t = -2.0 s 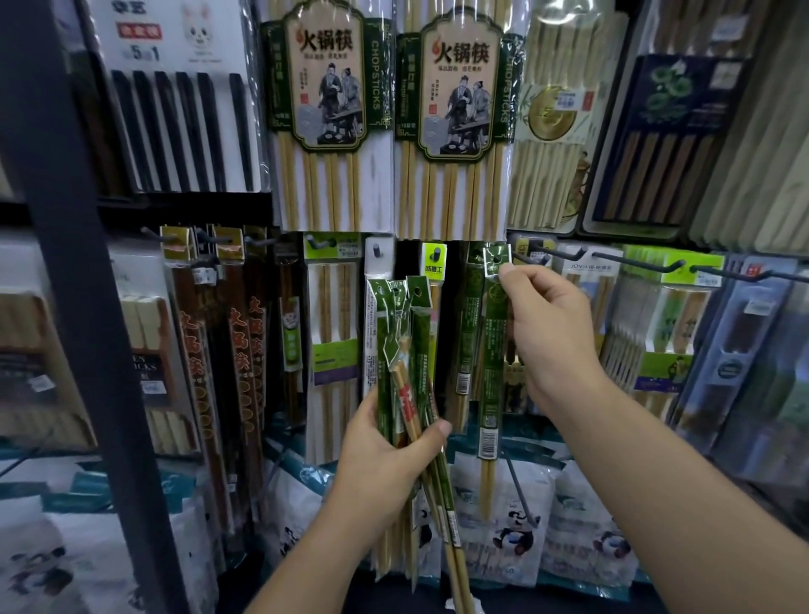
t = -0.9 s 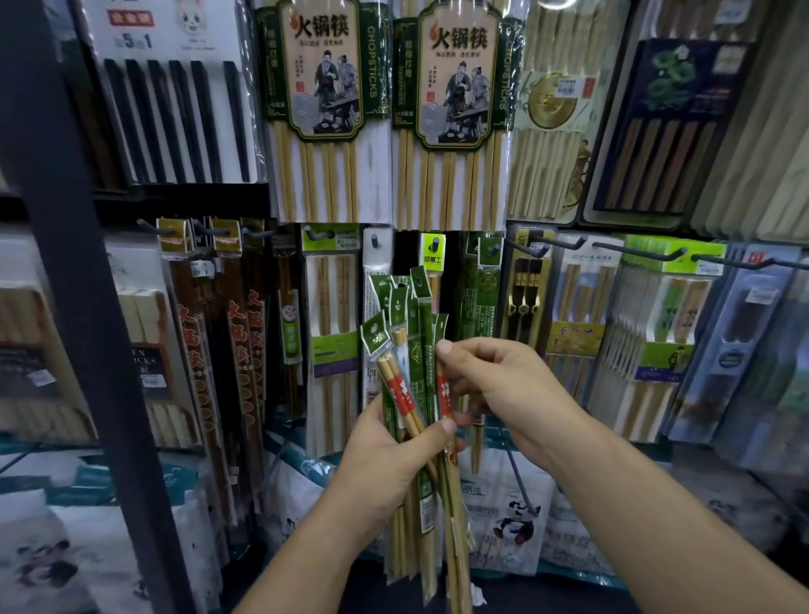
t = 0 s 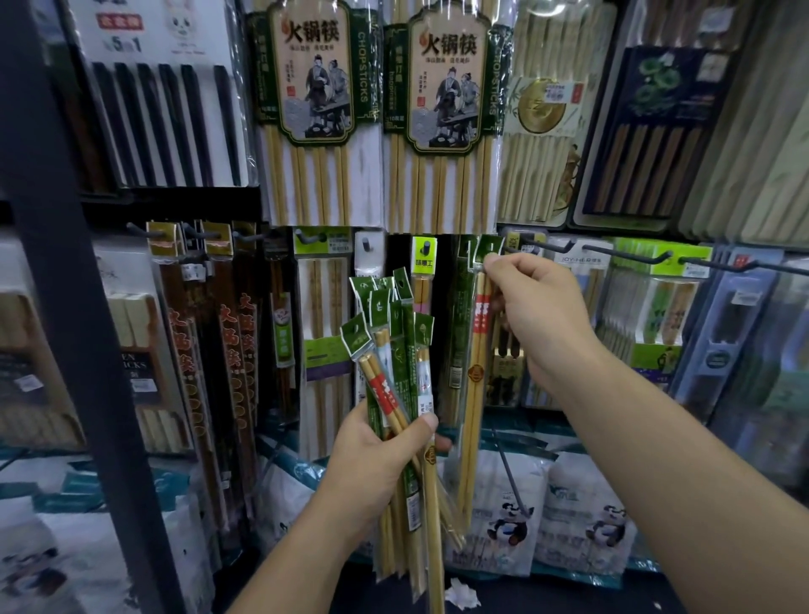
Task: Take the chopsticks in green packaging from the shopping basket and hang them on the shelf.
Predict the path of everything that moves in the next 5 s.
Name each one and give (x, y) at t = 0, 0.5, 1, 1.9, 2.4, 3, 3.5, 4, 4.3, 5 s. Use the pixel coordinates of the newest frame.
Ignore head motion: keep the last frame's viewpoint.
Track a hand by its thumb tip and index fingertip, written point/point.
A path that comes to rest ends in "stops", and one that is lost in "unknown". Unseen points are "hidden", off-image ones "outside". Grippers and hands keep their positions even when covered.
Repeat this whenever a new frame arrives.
green chopstick pack with red label: (477, 380) (482, 375) (468, 336) hidden hidden hidden hidden hidden hidden hidden
green chopstick pack with blue label: (430, 462) (428, 460) (437, 461) (477, 378) (473, 369) (460, 365) (463, 355) hidden hidden hidden
green chopstick pack with barcode: hidden hidden hidden hidden hidden hidden hidden (445, 415) (484, 378) (487, 366)
left hand: (433, 415)/(415, 411) (432, 415)/(413, 410) (443, 422)/(434, 410) (422, 409)/(413, 419) (412, 393)/(418, 420) (418, 396)/(420, 425) (432, 400)/(421, 395) (419, 389)/(415, 396) (414, 394)/(410, 411) (419, 396)/(416, 402)
right hand: (491, 255)/(476, 285) (489, 265)/(488, 306) (443, 340)/(439, 353) (492, 256)/(485, 285) (490, 255)/(484, 283) (483, 253)/(479, 290) (468, 285)/(472, 312) (453, 304)/(447, 318) (496, 253)/(484, 279) (492, 260)/(486, 293)

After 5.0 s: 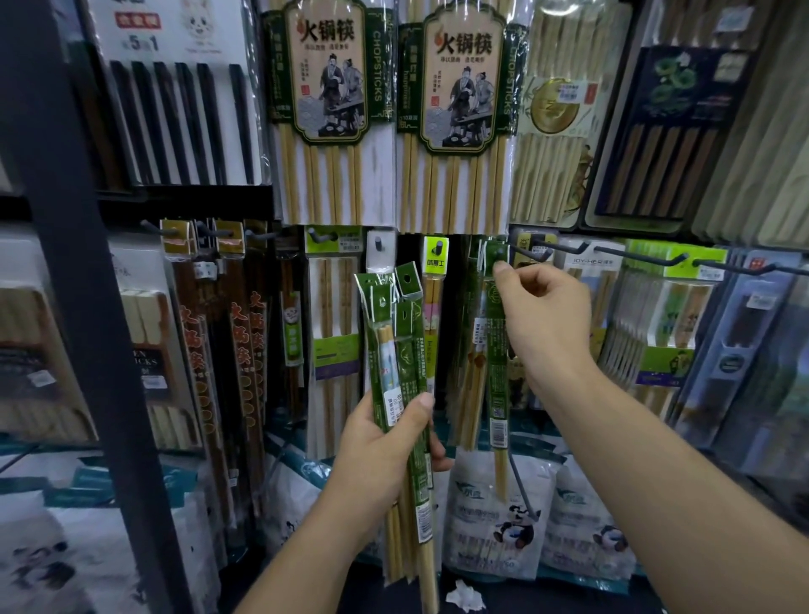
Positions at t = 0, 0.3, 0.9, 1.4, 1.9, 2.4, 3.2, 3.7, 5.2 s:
bundle of green chopstick packs: (402, 428) (407, 431) (417, 436) (404, 435) (403, 433) (404, 434) (395, 427) stops
green chopstick pack with barcode: (498, 367) (471, 364) hidden hidden hidden hidden hidden hidden hidden
green chopstick pack with blue label: hidden (436, 402) (467, 423) (497, 378) (493, 354) (467, 350) hidden hidden hidden
green chopstick pack with red label: hidden hidden hidden hidden hidden hidden (442, 430) (490, 379) (476, 366)
left hand: (430, 396)/(427, 402) (444, 403)/(438, 406) (454, 412)/(455, 405) (431, 402)/(427, 404) (437, 405)/(433, 404) (439, 408)/(433, 402) (435, 399)/(442, 400) (427, 400)/(428, 399) (425, 398)/(429, 400)
right hand: (504, 261)/(498, 293) (451, 311)/(449, 313) (443, 321)/(443, 308) (510, 256)/(495, 283) (515, 251)/(518, 294) (500, 269)/(501, 298) (461, 321)/(457, 332) (506, 255)/(496, 274) (510, 264)/(497, 278)

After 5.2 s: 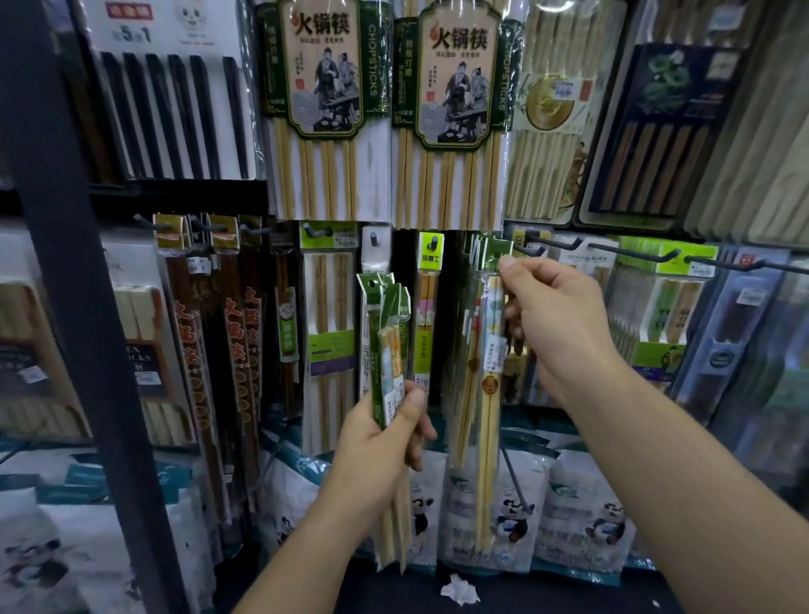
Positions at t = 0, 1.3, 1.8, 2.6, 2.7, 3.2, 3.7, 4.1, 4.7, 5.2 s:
green chopstick pack with blue label: (490, 390) (479, 366) hidden hidden hidden hidden hidden hidden hidden hidden
green chopstick pack with blue label: hidden (447, 404) (481, 375) (478, 367) hidden hidden hidden hidden hidden hidden
green chopstick pack with orange label: hidden (410, 419) (413, 425) (440, 420) (455, 392) (484, 375) (473, 360) (473, 360) hidden hidden
green chopstick pack with red label: hidden hidden hidden hidden hidden hidden (417, 415) (421, 413) (486, 386) (481, 373)
left hand: (420, 393)/(424, 395) (422, 385)/(437, 402) (427, 390)/(429, 417) (417, 382)/(437, 414) (411, 379)/(428, 421) (388, 371)/(425, 415) (418, 380)/(434, 403) (419, 381)/(438, 399) (420, 391)/(431, 415) (425, 388)/(434, 415)
right hand: (505, 260)/(492, 274) (483, 281)/(470, 298) (500, 253)/(499, 288) (460, 292)/(452, 313) (491, 267)/(479, 292) (504, 254)/(500, 292) (455, 301)/(446, 327) (444, 319)/(433, 319) (503, 256)/(491, 273) (497, 256)/(498, 293)

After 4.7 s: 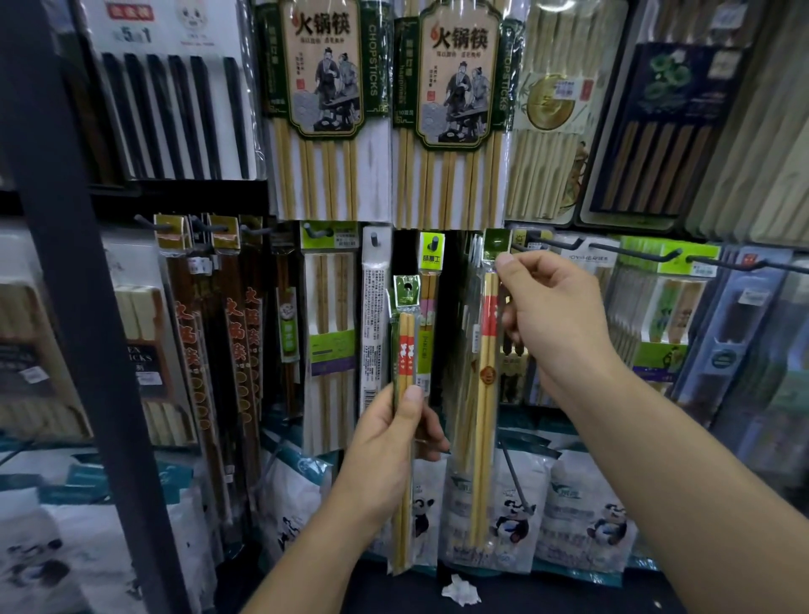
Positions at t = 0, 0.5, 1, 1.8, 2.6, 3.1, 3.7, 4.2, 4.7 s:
green chopstick pack with red label: (487, 386) (482, 374) (475, 366) hidden hidden hidden hidden hidden hidden
green chopstick pack with red label: hidden hidden (419, 420) (490, 378) (481, 366) hidden hidden hidden hidden
green chopstick pack with orange label: hidden hidden (404, 422) (403, 423) (438, 402) (485, 372) (485, 373) (480, 359) (479, 354)
left hand: (421, 392)/(432, 415) (425, 388)/(434, 416) (418, 381)/(444, 409) (407, 387)/(431, 411) (440, 375)/(466, 380) (487, 353)/(492, 353) (487, 355)/(479, 351) (479, 296)/(456, 273) (481, 284)/(461, 265)
right hand: (504, 256)/(492, 273) (498, 256)/(499, 293) (459, 293)/(454, 305) (501, 252)/(489, 282) (482, 293)/(476, 310) (509, 250)/(501, 285) (503, 258)/(496, 289) (499, 281)/(505, 280) (495, 293)/(479, 272)

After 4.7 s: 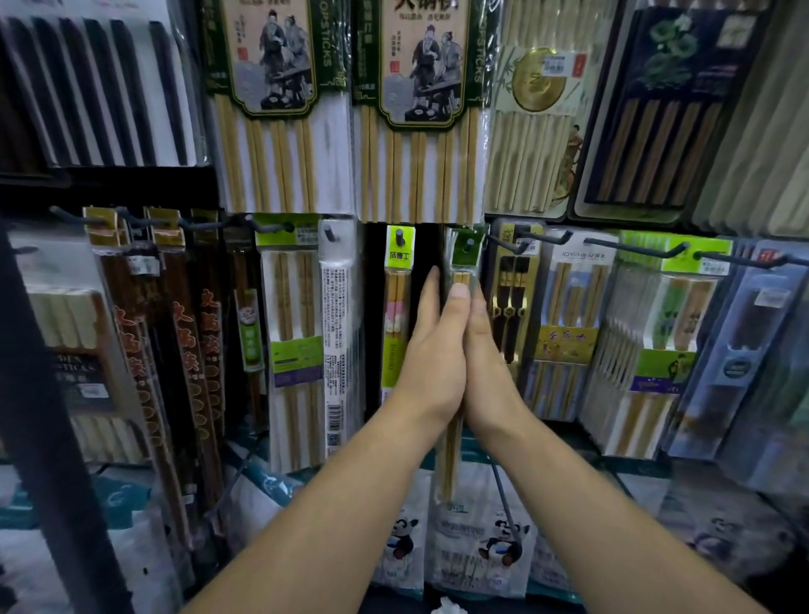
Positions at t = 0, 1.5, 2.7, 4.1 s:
green chopstick pack with orange label: (456, 365) (443, 346) hidden hidden
left hand: (458, 284)/(439, 263) (436, 519)/(446, 498) outside outside
right hand: (472, 295)/(460, 270) (466, 516)/(459, 524) outside outside

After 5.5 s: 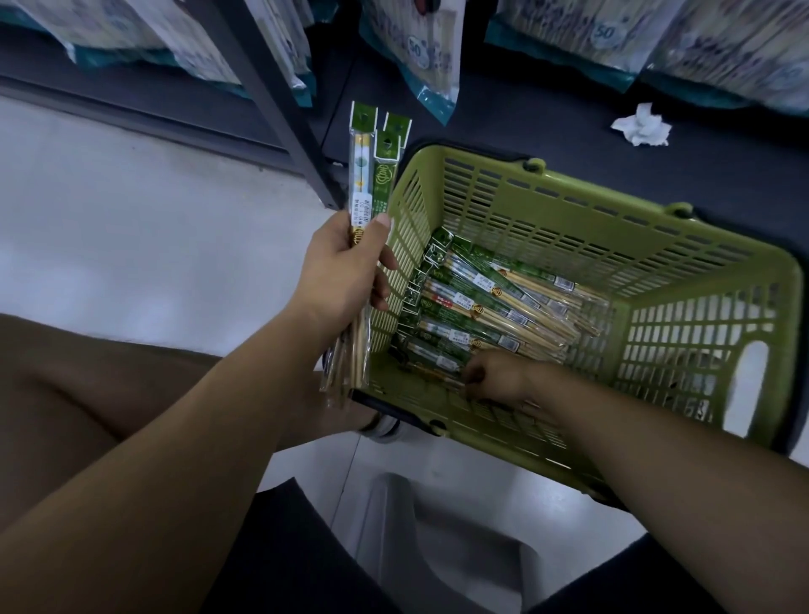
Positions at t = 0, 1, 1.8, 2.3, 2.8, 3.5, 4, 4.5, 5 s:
bundle of green chopstick packs: (362, 253) (415, 271) (365, 235) (368, 235) (369, 234) (382, 244) (442, 273) (488, 198) hidden
few green chopstick packs: (465, 370) (450, 250) hidden hidden hidden hidden hidden hidden hidden
handful of green chopstick packs: hidden hidden (477, 350) (473, 359) (473, 363) (498, 308) (480, 270) hidden hidden
left hand: (383, 215)/(379, 238) (421, 215)/(414, 219) (392, 211)/(382, 211) (394, 210)/(383, 216) (393, 209)/(382, 212) (421, 230)/(404, 215) (471, 234)/(473, 223) (566, 169)/(536, 154) unknown
right hand: (459, 390)/(461, 383) (431, 240)/(436, 270) (469, 373)/(473, 346) (473, 381)/(481, 349) (477, 376)/(474, 360) (481, 309)/(497, 302) (449, 267)/(467, 255) (591, 88)/(588, 85) unknown

